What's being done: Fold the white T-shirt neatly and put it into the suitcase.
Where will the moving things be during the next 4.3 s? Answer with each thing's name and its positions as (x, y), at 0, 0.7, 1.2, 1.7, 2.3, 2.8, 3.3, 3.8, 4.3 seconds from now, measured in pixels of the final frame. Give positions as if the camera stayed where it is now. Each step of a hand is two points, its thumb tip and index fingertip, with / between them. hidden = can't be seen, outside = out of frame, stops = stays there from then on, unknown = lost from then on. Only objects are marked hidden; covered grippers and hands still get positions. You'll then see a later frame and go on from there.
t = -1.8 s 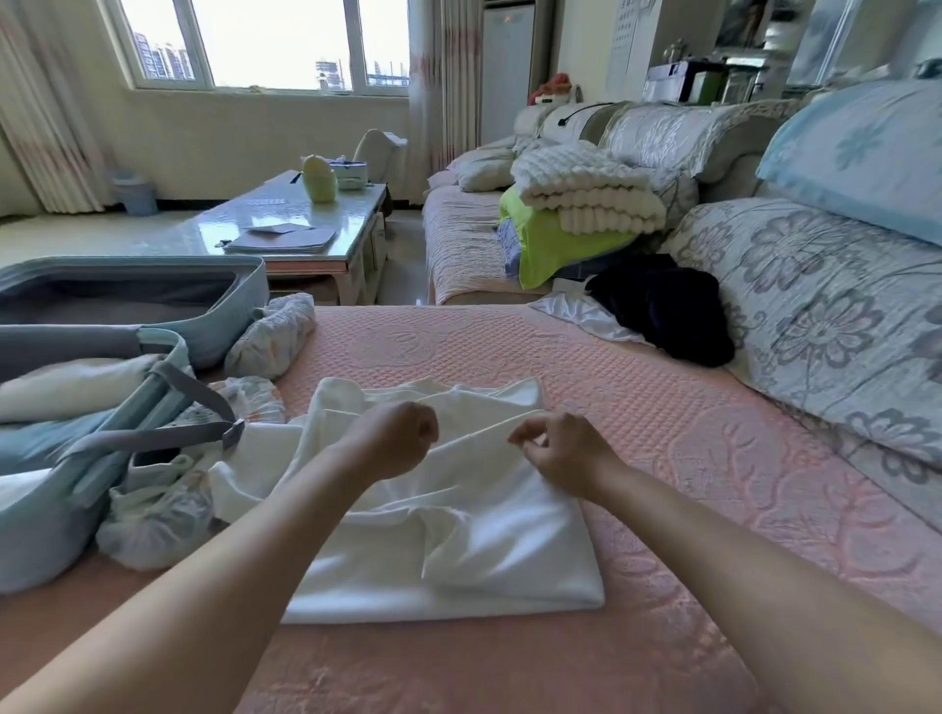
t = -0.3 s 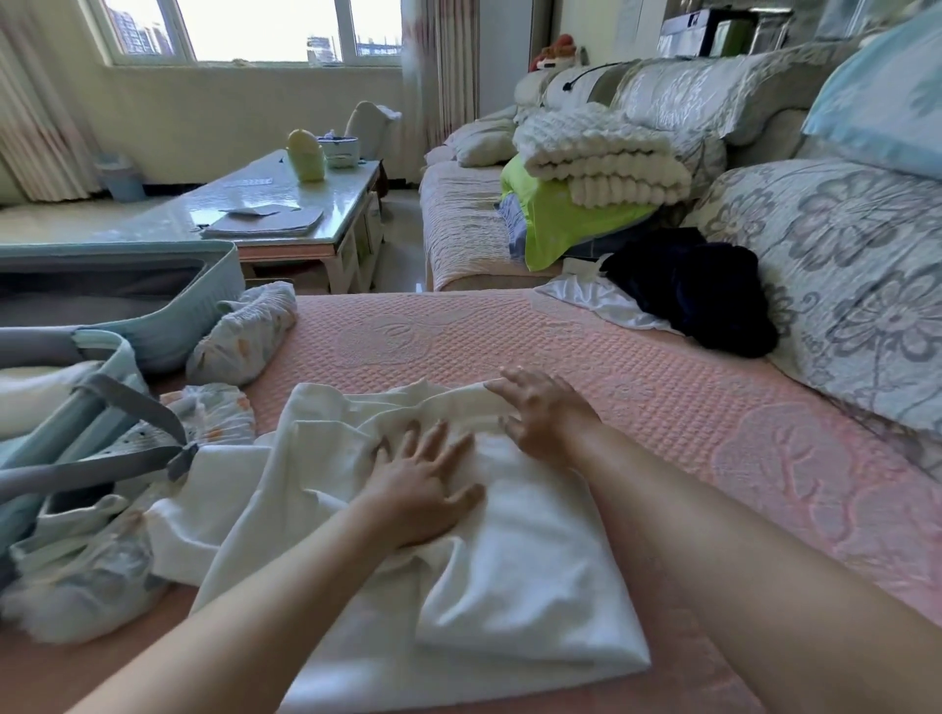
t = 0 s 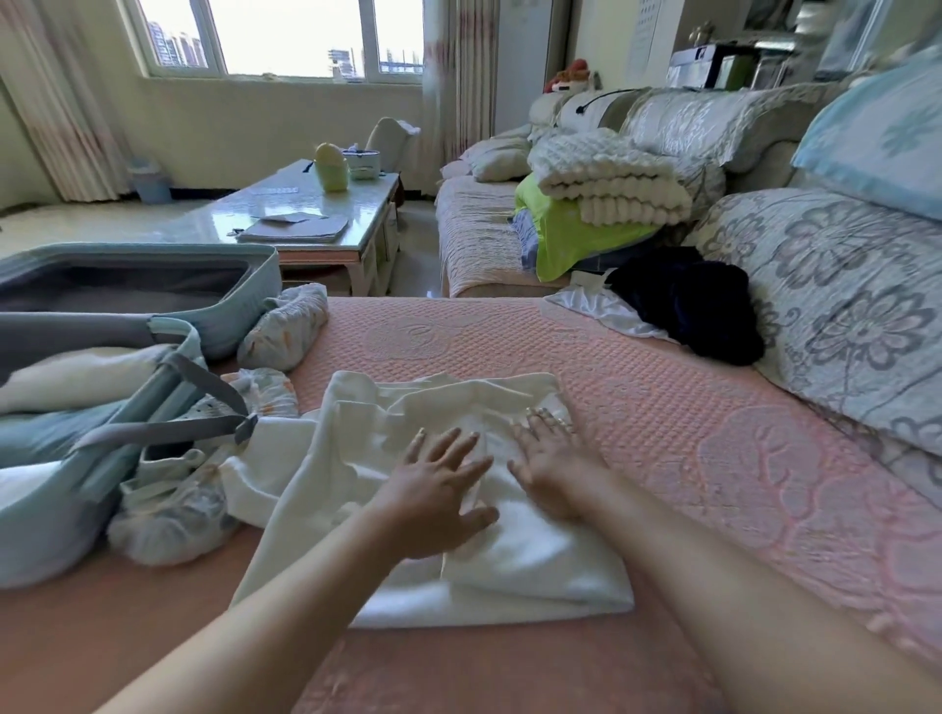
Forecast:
white T-shirt: (434, 501) (424, 497) (419, 497) (433, 488) (519, 499) (513, 498) (526, 494) (536, 491) (544, 498)
left hand: (498, 507)/(497, 445) (466, 574)/(463, 576) (456, 542)/(458, 527) (301, 550)/(272, 530) (555, 514)/(554, 490) (449, 516)/(467, 439) (515, 431)/(534, 381) (515, 598)/(534, 526) (530, 497)/(520, 513)
right hand: (509, 453)/(515, 413) (578, 573)/(506, 508) (486, 530)/(467, 492) (368, 575)/(368, 505) (537, 415)/(531, 386) (501, 512)/(491, 427) (610, 442)/(632, 444) (610, 591)/(536, 512) (588, 537)/(562, 547)

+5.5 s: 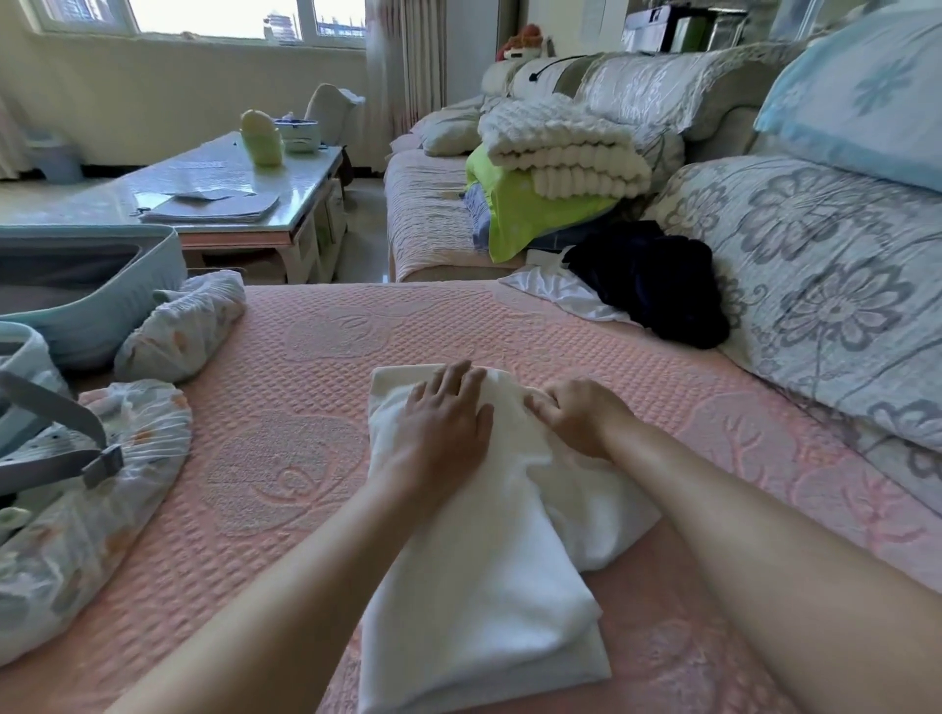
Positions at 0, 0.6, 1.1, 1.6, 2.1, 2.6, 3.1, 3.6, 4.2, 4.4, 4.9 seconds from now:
white T-shirt: (486, 530) (486, 540) (485, 510) (494, 534) (468, 539) (465, 540) (466, 542) (474, 534) (473, 541) (467, 534) (459, 536)
left hand: (490, 402)/(479, 363) (542, 468)/(527, 426) (616, 579)/(615, 478) (564, 421)/(556, 429) (424, 455)/(420, 434) (383, 532)/(397, 544) (407, 534)/(387, 558) (435, 420)/(440, 425) (463, 442)/(465, 415) (473, 550)/(439, 449) outside/(453, 549)
right hand: (529, 399)/(556, 420) (535, 466)/(533, 429) (678, 467)/(667, 443) (649, 408)/(623, 410) (472, 479)/(459, 422) (474, 583)/(477, 428) (546, 596)/(473, 472) (518, 417)/(497, 395) (483, 413)/(463, 399) (464, 504)/(461, 447) outside/(468, 542)

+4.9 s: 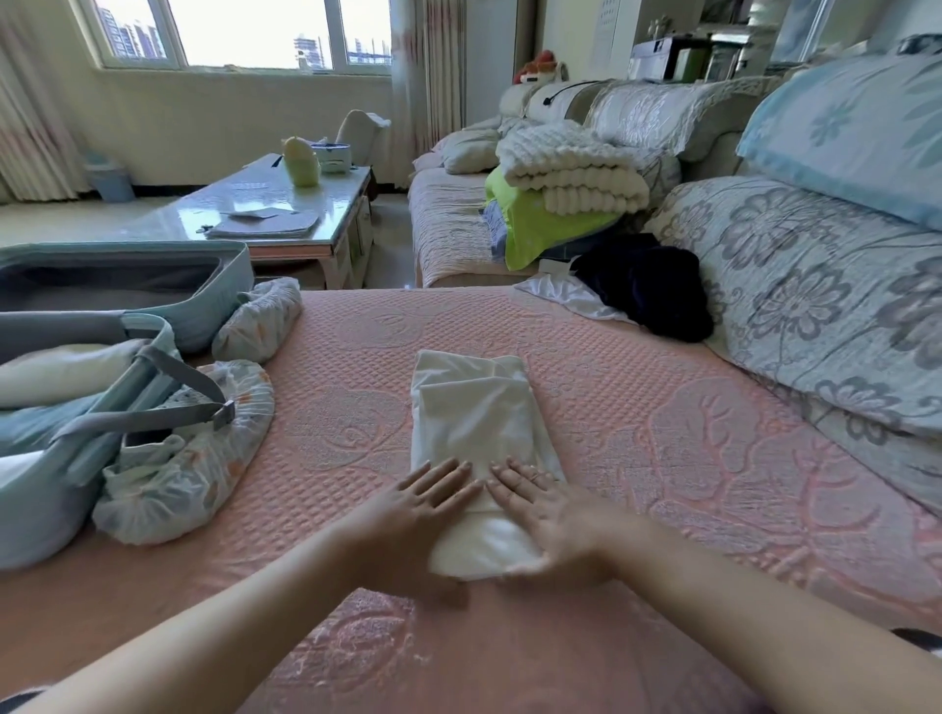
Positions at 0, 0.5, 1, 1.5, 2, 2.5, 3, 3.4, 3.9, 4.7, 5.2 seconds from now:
white T-shirt: (483, 464) (481, 440) (488, 439) (474, 430) (475, 432) (488, 422) (482, 428) (478, 426) (465, 422) (413, 483) (402, 463)
left hand: (469, 593)/(477, 477) (439, 510)/(452, 510) (450, 415)/(458, 378) (479, 439)/(487, 415) (449, 502)/(453, 429) (439, 398)/(417, 372) (457, 396)/(470, 391) (467, 453)/(464, 386) (435, 439)/(446, 391) (403, 426)/(388, 441) (347, 441)/(356, 392)
right hand: (493, 576)/(488, 473) (546, 496)/(524, 509) (518, 407)/(522, 395) (487, 440)/(482, 423) (521, 473)/(499, 451) (536, 398)/(545, 381) (498, 404)/(496, 385) (494, 428)/(499, 382) (492, 433)/(476, 400) (412, 478)/(417, 414) (388, 469)/(382, 430)

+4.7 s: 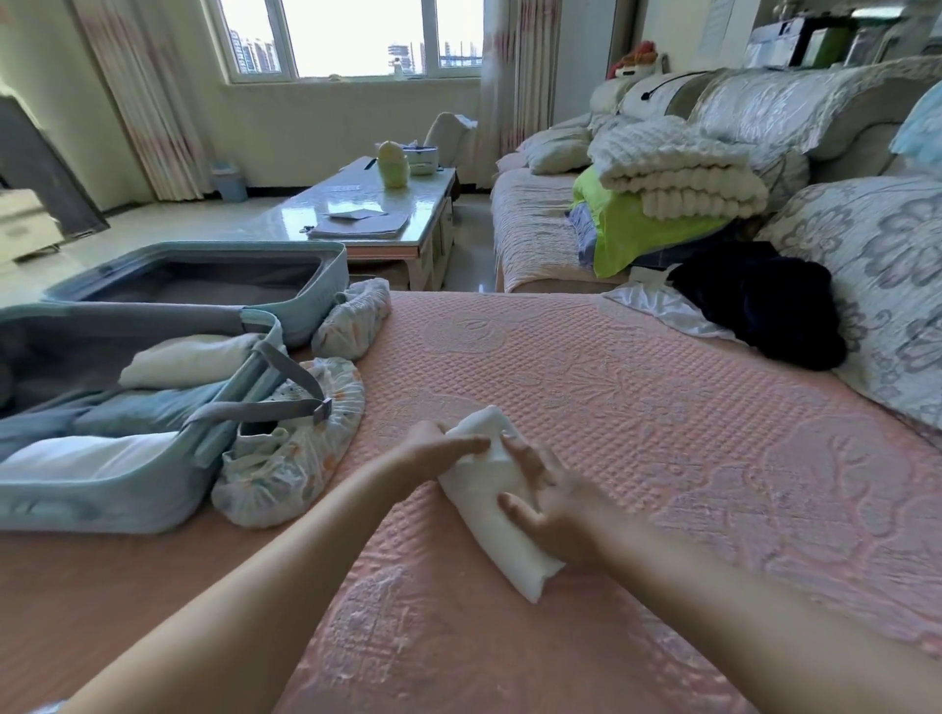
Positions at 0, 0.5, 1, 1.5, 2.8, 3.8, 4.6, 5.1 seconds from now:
white T-shirt: (497, 501) (493, 482) (464, 471) (439, 438) (22, 414) (14, 455) (22, 448) (40, 443)
left hand: (491, 441)/(473, 454) (442, 455)/(452, 406) (434, 504)/(459, 452) (399, 446)/(421, 408) outside outside outside outside
right hand: (499, 496)/(505, 429) (479, 488)/(474, 445) (475, 498)/(471, 450) (437, 458)/(430, 399) outside outside outside outside

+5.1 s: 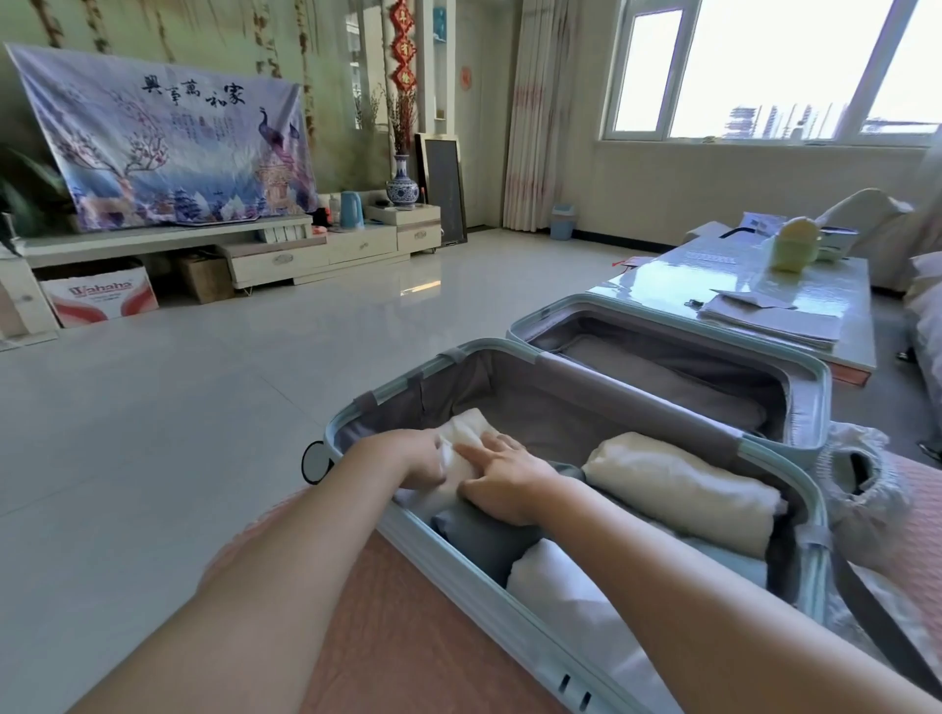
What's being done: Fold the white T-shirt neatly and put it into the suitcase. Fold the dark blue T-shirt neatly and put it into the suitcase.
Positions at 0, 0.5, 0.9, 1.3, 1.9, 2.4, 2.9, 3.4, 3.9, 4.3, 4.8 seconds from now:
white T-shirt: (453, 461) (521, 446) stops
left hand: (442, 465)/(438, 440) (724, 445)/(702, 429) outside outside unknown
right hand: (465, 483)/(455, 439) (708, 467)/(688, 456) outside unknown

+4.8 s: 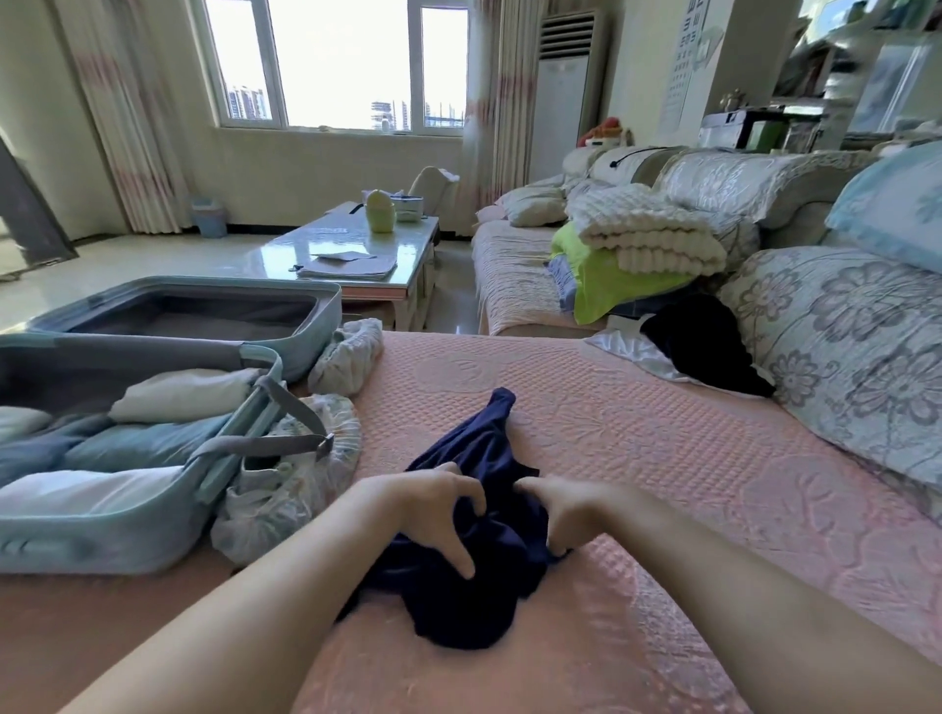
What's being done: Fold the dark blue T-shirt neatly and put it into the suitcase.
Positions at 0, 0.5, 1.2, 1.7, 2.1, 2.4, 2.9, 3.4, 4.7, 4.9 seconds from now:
dark blue T-shirt: (464, 530) (477, 482) (440, 470) (455, 429) (447, 414) (450, 396) (444, 406) (438, 431) (450, 504) (448, 497)
left hand: (464, 569)/(472, 519) (388, 437)/(403, 421) (437, 435)/(432, 444) (450, 411)/(454, 376) (374, 405)/(386, 401) (343, 401)/(334, 372) (423, 446)/(446, 438) (373, 463)/(401, 452) (472, 596)/(467, 537) (463, 575)/(489, 552)
right hand: (555, 546)/(518, 488) (599, 419)/(594, 393) (543, 425)/(543, 441) (474, 410)/(451, 383) (499, 418)/(495, 415) (526, 344)/(534, 328) (496, 416)/(471, 410) (553, 425)/(540, 426) (513, 489)/(493, 463) (531, 494)/(510, 458)

